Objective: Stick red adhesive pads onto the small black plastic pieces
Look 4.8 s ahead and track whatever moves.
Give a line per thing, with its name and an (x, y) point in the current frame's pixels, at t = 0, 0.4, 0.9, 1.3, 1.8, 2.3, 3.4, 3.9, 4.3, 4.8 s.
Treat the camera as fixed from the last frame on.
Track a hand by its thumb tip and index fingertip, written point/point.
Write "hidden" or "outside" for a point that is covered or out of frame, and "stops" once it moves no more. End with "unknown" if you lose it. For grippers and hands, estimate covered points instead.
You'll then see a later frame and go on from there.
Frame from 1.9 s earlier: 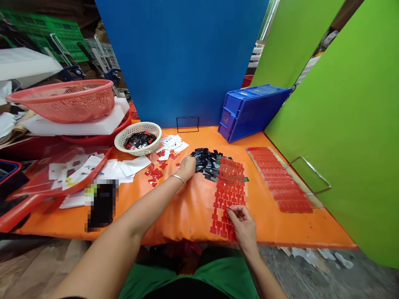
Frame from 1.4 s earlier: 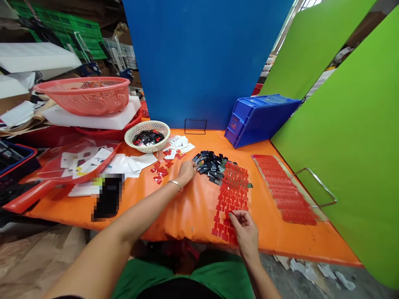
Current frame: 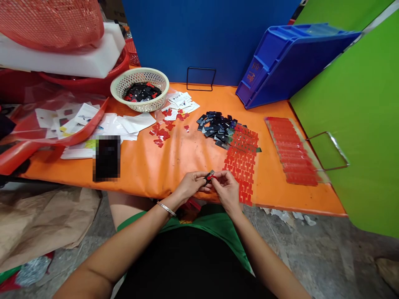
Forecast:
left hand: (211, 181)/(214, 176) (211, 181)/(214, 176) (209, 182)/(214, 176) (209, 181)/(214, 176) (210, 178)/(213, 177) (210, 178)/(213, 177) (157, 111)/(159, 105) (184, 111)/(181, 110) unknown
right hand: (212, 177)/(216, 177) (211, 176)/(215, 177) (212, 176)/(216, 177) (211, 176)/(215, 177) (213, 177)/(213, 177) (215, 172)/(215, 174) (239, 171)/(237, 169) (237, 172)/(235, 171) (238, 172)/(235, 172) (214, 171)/(211, 163)

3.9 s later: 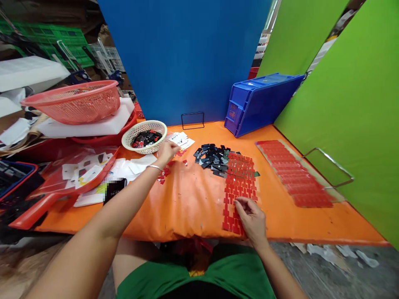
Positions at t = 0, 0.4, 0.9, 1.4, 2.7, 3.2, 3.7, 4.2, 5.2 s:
small black plastic piece: hidden hidden (194, 196) (190, 203) (220, 208) (227, 203) (229, 204) stops
red adhesive pad: hidden hidden hidden hidden hidden hidden (241, 210) (231, 205) (231, 206)
right hand: (236, 202)/(236, 200) (237, 202)/(235, 202) (213, 204)/(208, 195) (195, 202)/(196, 207) (245, 211)/(244, 212) (244, 212)/(240, 213) (243, 210)/(247, 211) (231, 207)/(236, 206) (230, 206)/(235, 206)

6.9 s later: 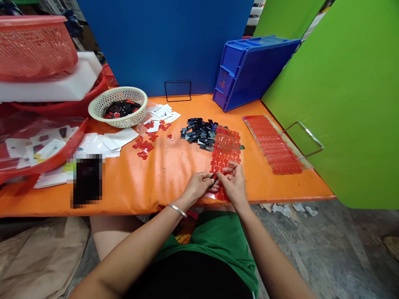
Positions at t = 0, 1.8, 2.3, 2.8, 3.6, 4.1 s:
small black plastic piece: hidden hidden (177, 170) (179, 170) (226, 177) (224, 175)
right hand: (217, 172)/(225, 164) (221, 170)/(217, 177) (188, 179)/(183, 167) (189, 177)/(182, 167) (237, 182)/(236, 183) (237, 182)/(235, 184)

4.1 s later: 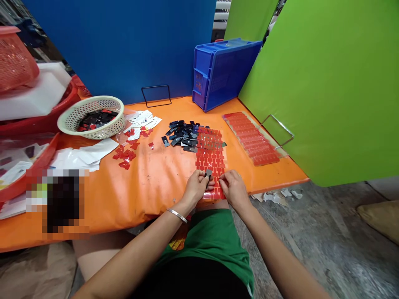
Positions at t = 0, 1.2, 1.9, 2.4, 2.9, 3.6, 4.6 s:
small black plastic piece: (208, 174) (197, 182) (196, 183) (197, 183) (197, 184) (196, 187) hidden
red adhesive pad: (219, 179) (200, 183) (199, 183) (199, 182) (199, 181) (198, 183) hidden
left hand: (208, 177)/(207, 175) (199, 192)/(200, 183) (199, 189)/(200, 184) (199, 186)/(201, 183) (199, 186)/(200, 184) (196, 184)/(199, 182) (163, 142)/(168, 140)
right hand: (221, 179)/(219, 181) (199, 184)/(204, 183) (199, 184)/(203, 183) (203, 181)/(203, 183) (202, 179)/(203, 181) stops

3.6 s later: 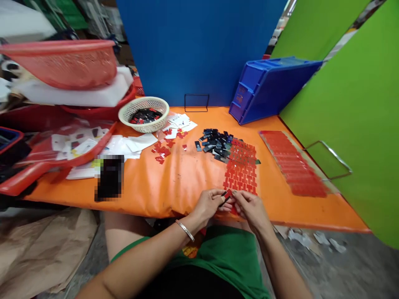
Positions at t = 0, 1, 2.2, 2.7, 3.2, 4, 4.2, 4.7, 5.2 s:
small black plastic piece: (198, 146) (198, 145) (210, 188) (222, 172) (221, 172) (222, 190) stops
red adhesive pad: hidden hidden hidden hidden (237, 179) (226, 190) stops
left hand: (226, 194)/(229, 193) (196, 145)/(200, 145) (214, 191)/(211, 188) (222, 177)/(222, 173) (224, 176)/(223, 173) (222, 199)/(226, 191) (223, 199)/(227, 190) (224, 199)/(227, 191) (225, 193)/(227, 190)
right hand: (233, 190)/(231, 196) (232, 190)/(230, 194) (235, 180)/(231, 181) (233, 180)/(231, 180) (238, 180)/(240, 182) (225, 191)/(230, 192) stops

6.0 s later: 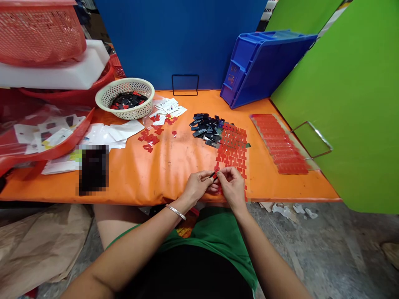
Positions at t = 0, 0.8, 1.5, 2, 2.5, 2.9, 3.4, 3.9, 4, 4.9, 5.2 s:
small black plastic piece: (214, 175) (203, 165) (186, 169) hidden hidden hidden hidden hidden hidden hidden hidden
red adhesive pad: (216, 173) (207, 165) (188, 169) hidden hidden hidden hidden hidden hidden hidden hidden
left hand: (218, 178)/(219, 176) (199, 169)/(204, 166) (183, 169)/(187, 169) (142, 105)/(138, 106) (147, 106)/(145, 99) (183, 174)/(187, 174) (179, 177)/(184, 175) (178, 178)/(183, 179) (177, 178)/(183, 177) (191, 175)/(193, 174) (187, 172)/(189, 170)
right hand: (218, 171)/(222, 173) (217, 178)/(215, 166) (197, 177)/(189, 165) (201, 175)/(194, 160) (198, 174)/(191, 168) (233, 166)/(229, 168) (223, 162)/(220, 164) (197, 135)/(193, 134) (194, 137)/(191, 138) (218, 179)/(211, 174) (208, 178)/(200, 168)

